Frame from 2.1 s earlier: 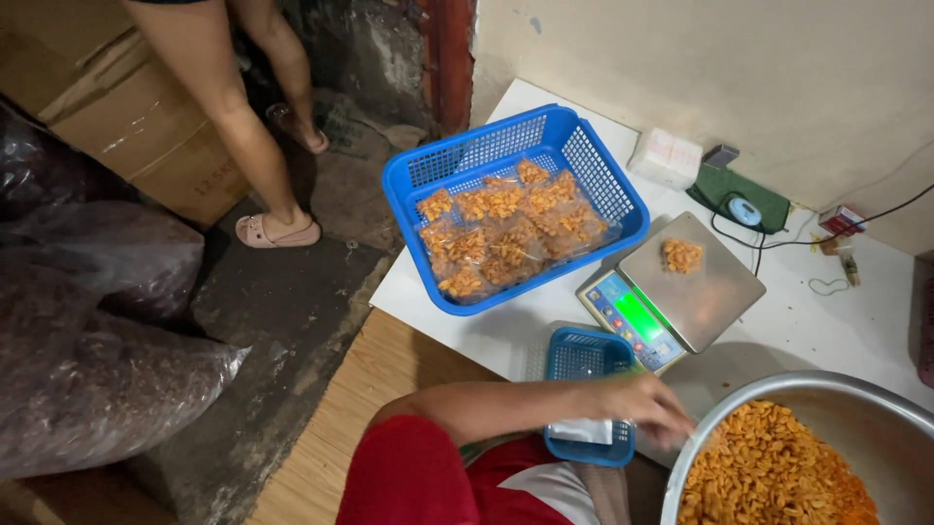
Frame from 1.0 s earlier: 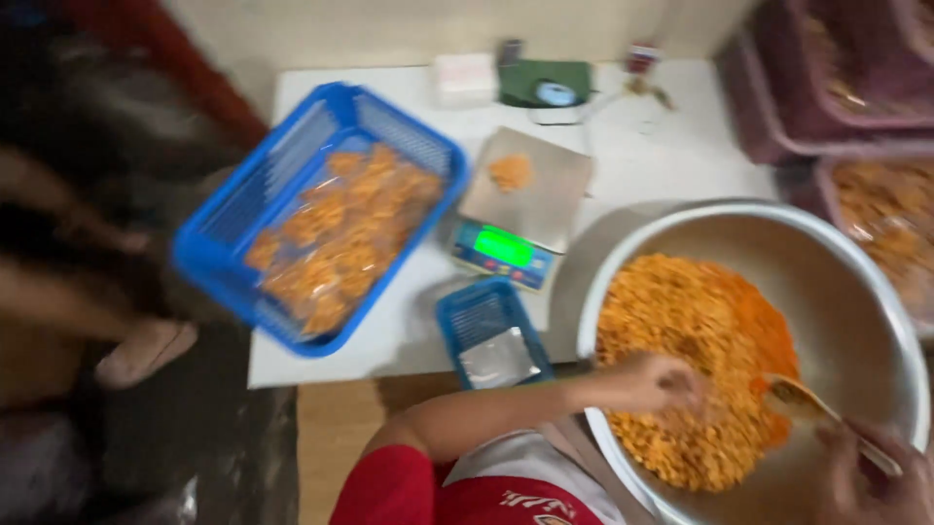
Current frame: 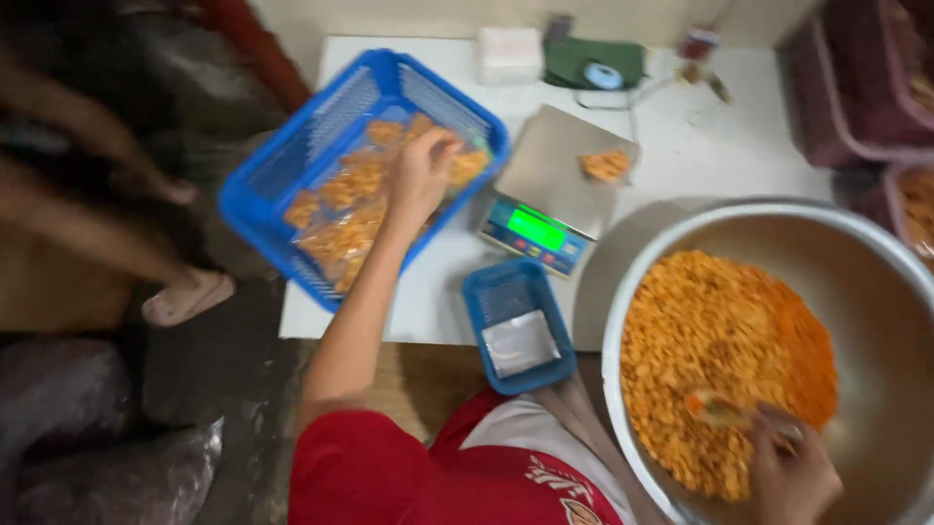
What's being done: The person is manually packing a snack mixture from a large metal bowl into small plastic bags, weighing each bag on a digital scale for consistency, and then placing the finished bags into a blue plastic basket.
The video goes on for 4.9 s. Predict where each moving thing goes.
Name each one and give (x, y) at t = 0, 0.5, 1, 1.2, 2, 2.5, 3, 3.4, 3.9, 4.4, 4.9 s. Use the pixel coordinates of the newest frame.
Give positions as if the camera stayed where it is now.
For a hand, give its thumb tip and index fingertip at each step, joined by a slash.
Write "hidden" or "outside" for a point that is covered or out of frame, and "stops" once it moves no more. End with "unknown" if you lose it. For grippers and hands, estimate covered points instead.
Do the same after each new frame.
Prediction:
cream plastic spoon: (734, 416) (725, 404) (717, 393) (738, 389) (827, 392) (794, 418) (701, 377) (788, 388) (779, 378) (716, 383) (675, 387)
small clear snack bag: (604, 165) (604, 165) (604, 165) (604, 165) (604, 165) (610, 168) (617, 172) (644, 326) (636, 359) (369, 207) (330, 245)
small clear snack bag: hidden hidden (555, 287) (623, 324) (721, 382) (638, 177) (555, 146) stops
left hand: (455, 149)/(454, 150) (512, 294)/(505, 279) (547, 297)/(553, 297) (618, 321)/(621, 322) (706, 395)/(738, 375) (645, 177)/(645, 179) (612, 162)/(613, 161) (633, 324)/(656, 292) (628, 362)/(641, 341) (370, 214)/(355, 195) (354, 238)/(355, 246)

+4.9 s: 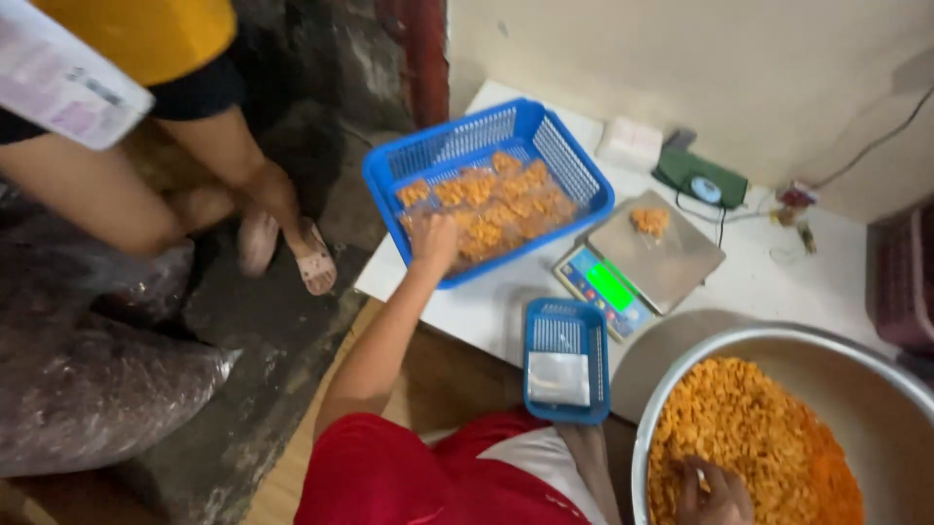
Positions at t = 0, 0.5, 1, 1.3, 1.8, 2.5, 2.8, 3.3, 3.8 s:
cream plastic spoon: (698, 478) (698, 481) (696, 478) (696, 476) (770, 446) (727, 465) (846, 509) outside outside
small clear snack bag: (429, 227) (443, 234) (451, 232) (454, 232) hidden hidden hidden hidden hidden
small clear snack bag: hidden hidden hidden hidden hidden (623, 395) (707, 448) (735, 493) (731, 497)
left hand: (451, 229)/(449, 237) (460, 243)/(463, 227) (474, 248)/(473, 228) (471, 245)/(473, 227) (559, 363)/(557, 336) (635, 387)/(642, 386) (722, 463)/(725, 448) (736, 504)/(768, 493) (747, 505)/(757, 492)
right hand: (692, 463)/(694, 460) (695, 474)/(693, 464) (691, 470)/(691, 462) (695, 472)/(691, 462) (775, 440)/(776, 443) (733, 463)/(733, 461) (856, 507)/(863, 507) outside outside

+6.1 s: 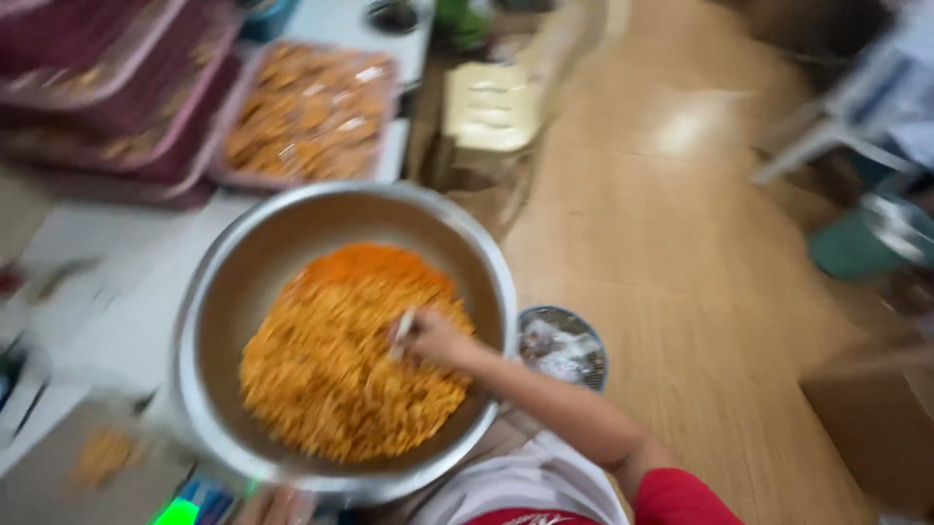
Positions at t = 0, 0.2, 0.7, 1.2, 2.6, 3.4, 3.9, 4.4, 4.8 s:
cream plastic spoon: (394, 347) (375, 317) (355, 324) (389, 342) (394, 372) (350, 359) (361, 394) (319, 387) (372, 365)
small clear snack bag: (105, 455) (105, 455) (105, 455) hidden (374, 435) hidden hidden hidden hidden
small clear snack bag: (299, 500) (350, 412) (379, 364) (114, 440) (26, 511) stops
small clear snack bag: hidden hidden hidden hidden hidden hidden (297, 523) (344, 407) (346, 404)
left hand: (305, 473)/(311, 467) (353, 409)/(348, 412) (370, 393)/(350, 357) (76, 465)/(88, 457) (318, 435)/(335, 431) outside (290, 504)/(287, 496) (353, 420)/(337, 390) (357, 421)/(326, 383)
right hand: (398, 341)/(392, 341) (384, 306)/(380, 300) (362, 307)/(360, 303) (392, 322)/(384, 321) (397, 359)/(392, 355) (348, 354)/(347, 356) (361, 378)/(361, 374) (340, 393)/(332, 401) (375, 359)/(369, 364)

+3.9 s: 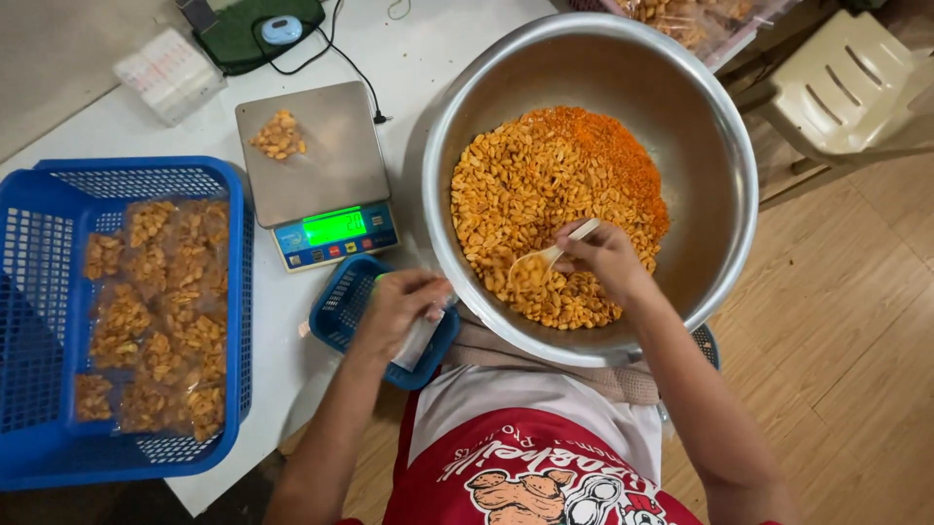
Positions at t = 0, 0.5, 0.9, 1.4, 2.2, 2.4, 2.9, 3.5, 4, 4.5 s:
cream plastic spoon: (549, 255) (567, 223) (581, 241) (620, 217) (590, 241) (576, 240) (578, 256) (588, 266) (582, 270) (647, 242)
small clear snack bag: (279, 136) (279, 136) (279, 136) (279, 136) (279, 136) (277, 139) (487, 246) (541, 278) (481, 298) (164, 318)
small clear snack bag: (436, 303) (537, 254) (537, 253) (541, 260) (342, 127) (341, 134) stops
left hand: (446, 287)/(446, 280) (543, 270)/(544, 236) (540, 274)/(540, 223) (531, 290)/(541, 243) (348, 162)/(343, 137) (292, 161)/(284, 152) (475, 241)/(482, 216) (534, 263)/(538, 244) (450, 282)/(460, 285) (212, 321)/(183, 316)
right hand: (561, 243)/(561, 239) (578, 243)/(569, 244) (588, 238)/(580, 238) (634, 212)/(634, 206) (597, 233)/(597, 228) (588, 231)/(584, 228) (590, 247)/(587, 241) (595, 260)/(594, 254) (599, 262)/(596, 258) (666, 233)/(662, 228)

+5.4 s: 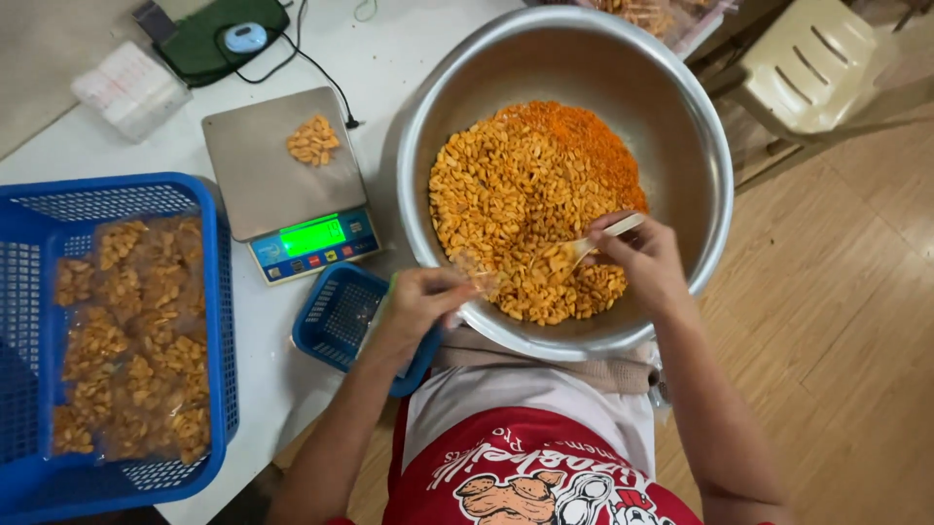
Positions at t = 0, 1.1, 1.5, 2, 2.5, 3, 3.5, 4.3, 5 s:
cream plastic spoon: (588, 244) (577, 242) (538, 267) (584, 244) (542, 250) (574, 218) (580, 207) (561, 245) (566, 249)
small clear snack bag: (312, 141) (312, 141) (307, 150) (96, 250) hidden hidden hidden hidden hidden
small clear snack bag: (474, 277) (285, 140) (229, 156) (229, 156) (229, 156) (229, 156) (229, 156) (229, 156) (501, 247)
small clear snack bag: hidden hidden hidden hidden hidden (474, 266) (534, 249) (318, 150) (318, 150)
left hand: (475, 295)/(471, 286) (293, 131)/(304, 130) (286, 151)/(284, 155) (135, 242)/(98, 233) (360, 312)/(359, 326) (484, 277)/(475, 262) (529, 273)/(532, 234) (282, 174)/(282, 157) (496, 246)/(492, 218)
right hand: (590, 237)/(593, 226) (595, 232)/(591, 226) (547, 257)/(543, 253) (601, 230)/(597, 229) (538, 252)/(534, 248) (574, 210)/(580, 200) (602, 199)/(595, 197) (575, 233)/(572, 227) (571, 241)/(568, 235)

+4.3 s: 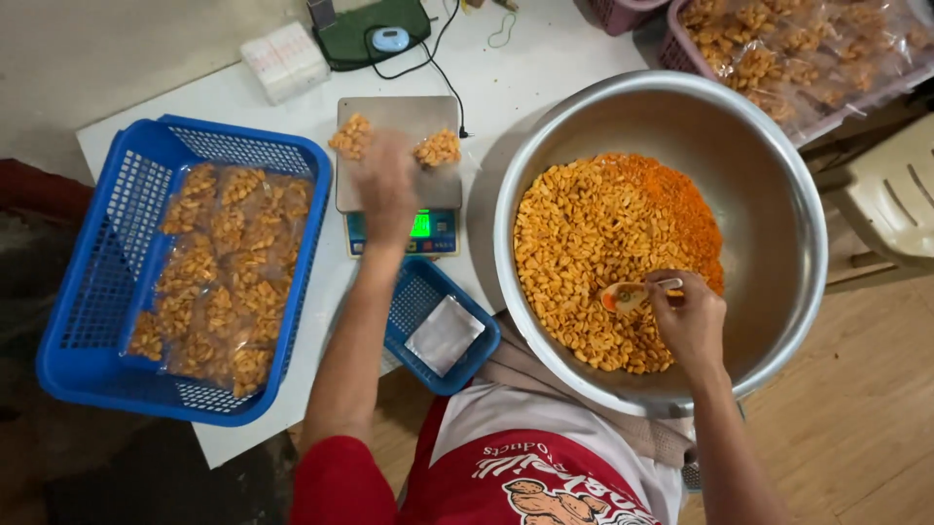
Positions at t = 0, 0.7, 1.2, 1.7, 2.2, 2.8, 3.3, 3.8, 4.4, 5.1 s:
cream plastic spoon: (638, 292) (641, 297) (659, 299) (634, 294) (572, 181) (622, 242) (653, 239) (688, 233) (607, 274) (652, 300)
small clear snack bag: (352, 137) (583, 277) (606, 313) (170, 312) hidden hidden hidden hidden hidden hidden
small clear snack bag: (438, 149) (438, 149) (438, 149) (438, 149) (438, 149) (438, 149) (438, 149) (438, 149) (445, 152) (590, 286)
small clear snack bag: hidden hidden hidden hidden hidden (528, 270) (599, 269) (541, 213) (375, 139) (375, 139)
left hand: (400, 159)/(404, 145) (583, 275)/(585, 248) (601, 279)/(609, 289) (210, 296)/(187, 288) (444, 316)/(429, 313) (526, 287)/(524, 276) (588, 290)/(592, 246) (539, 201)/(549, 201) (433, 147)/(436, 143) (580, 265)/(587, 266)
right hand: (655, 284)/(653, 278) (649, 290)/(647, 284) (651, 301)/(649, 294) (649, 288)/(647, 281) (582, 178)/(576, 182) (635, 233)/(635, 225) (668, 244)/(662, 241) (714, 228)/(710, 223) (627, 267)/(619, 260) (644, 297)/(640, 289)

